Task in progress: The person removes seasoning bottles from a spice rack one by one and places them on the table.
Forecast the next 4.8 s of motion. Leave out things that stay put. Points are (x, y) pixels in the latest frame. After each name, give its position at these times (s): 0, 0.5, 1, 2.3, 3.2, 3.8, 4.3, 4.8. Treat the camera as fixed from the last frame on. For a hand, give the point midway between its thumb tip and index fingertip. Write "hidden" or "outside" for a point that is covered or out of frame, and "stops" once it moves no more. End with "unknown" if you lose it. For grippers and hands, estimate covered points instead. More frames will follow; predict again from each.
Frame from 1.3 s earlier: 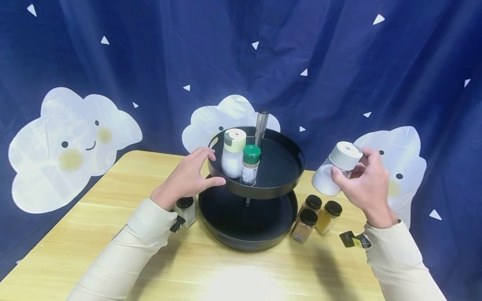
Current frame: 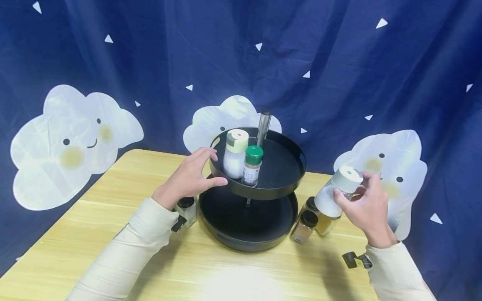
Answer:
glass shaker with pale grey-white lid: (338, 191) (336, 199) (337, 205) (339, 220) (329, 228) (326, 232) stops
right hand: (347, 184) (346, 192) (346, 199) (346, 213) (337, 223) (333, 227) stops

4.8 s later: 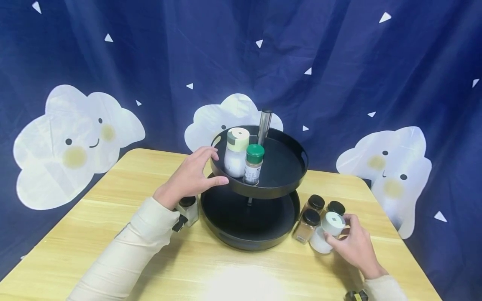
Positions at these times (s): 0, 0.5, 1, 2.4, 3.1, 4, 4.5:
glass shaker with pale grey-white lid: (327, 232) (328, 234) (325, 243) stops
small spice bottle with green cap: (253, 164) (253, 164) (253, 164) (272, 166) (273, 165) (278, 164) (285, 162)
left hand: (220, 171) (220, 170) (223, 175) (242, 189) stops
right hand: (333, 228) (335, 225) (347, 206) (275, 160) (274, 160) (281, 158) (289, 156)

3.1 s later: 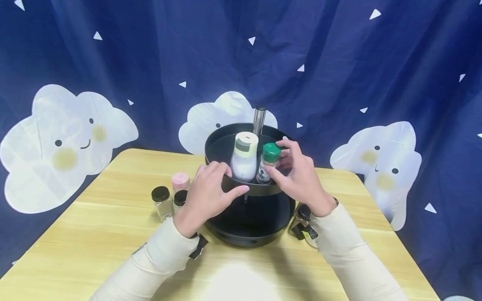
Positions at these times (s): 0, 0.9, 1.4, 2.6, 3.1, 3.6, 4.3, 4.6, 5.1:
small spice bottle with green cap: (268, 162) (273, 161) (280, 159) (296, 156) (300, 152) (315, 152) (326, 164) (325, 173) (323, 184)
right hand: (270, 157) (276, 155) (284, 153) (300, 150) (306, 145) (323, 144) (334, 156) (332, 164) (330, 177)

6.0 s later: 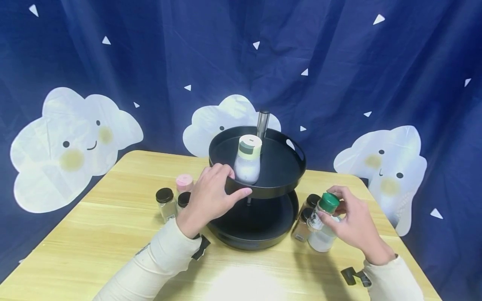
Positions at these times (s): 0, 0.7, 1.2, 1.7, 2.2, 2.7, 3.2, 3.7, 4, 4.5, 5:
small spice bottle with green cap: (322, 212) (317, 225) (313, 232) (309, 236) (306, 240) stops
left hand: (239, 187) (239, 187) (239, 187) (239, 187) (239, 187) (238, 186) (237, 183) (241, 157) (249, 152) (250, 151) (247, 148)
right hand: (324, 206) (317, 221) (313, 229) (309, 234) (306, 240) (304, 240) (309, 223) (295, 182) (285, 184) stops

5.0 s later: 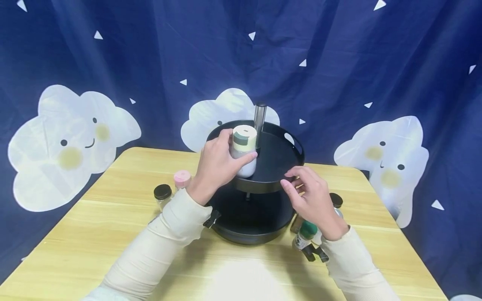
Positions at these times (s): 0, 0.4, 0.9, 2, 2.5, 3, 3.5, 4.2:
glass shaker with yellow-green lid: (243, 150) (238, 147) (236, 142) (220, 138) (208, 140) (197, 150) (187, 162) (180, 178)
left hand: (243, 144) (239, 140) (236, 135) (218, 131) (207, 136) (195, 146) (184, 157) (176, 173)

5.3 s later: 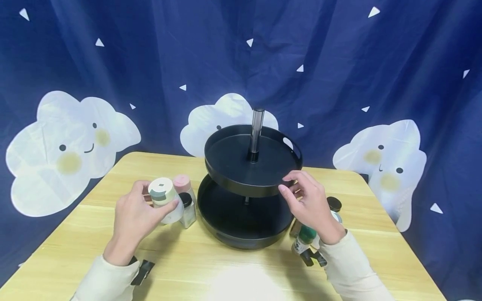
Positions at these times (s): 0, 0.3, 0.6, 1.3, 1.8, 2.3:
glass shaker with yellow-green lid: (166, 201) (164, 205) (165, 210) (167, 219) (168, 223) (168, 223)
left hand: (162, 195) (160, 200) (161, 205) (164, 215) stops

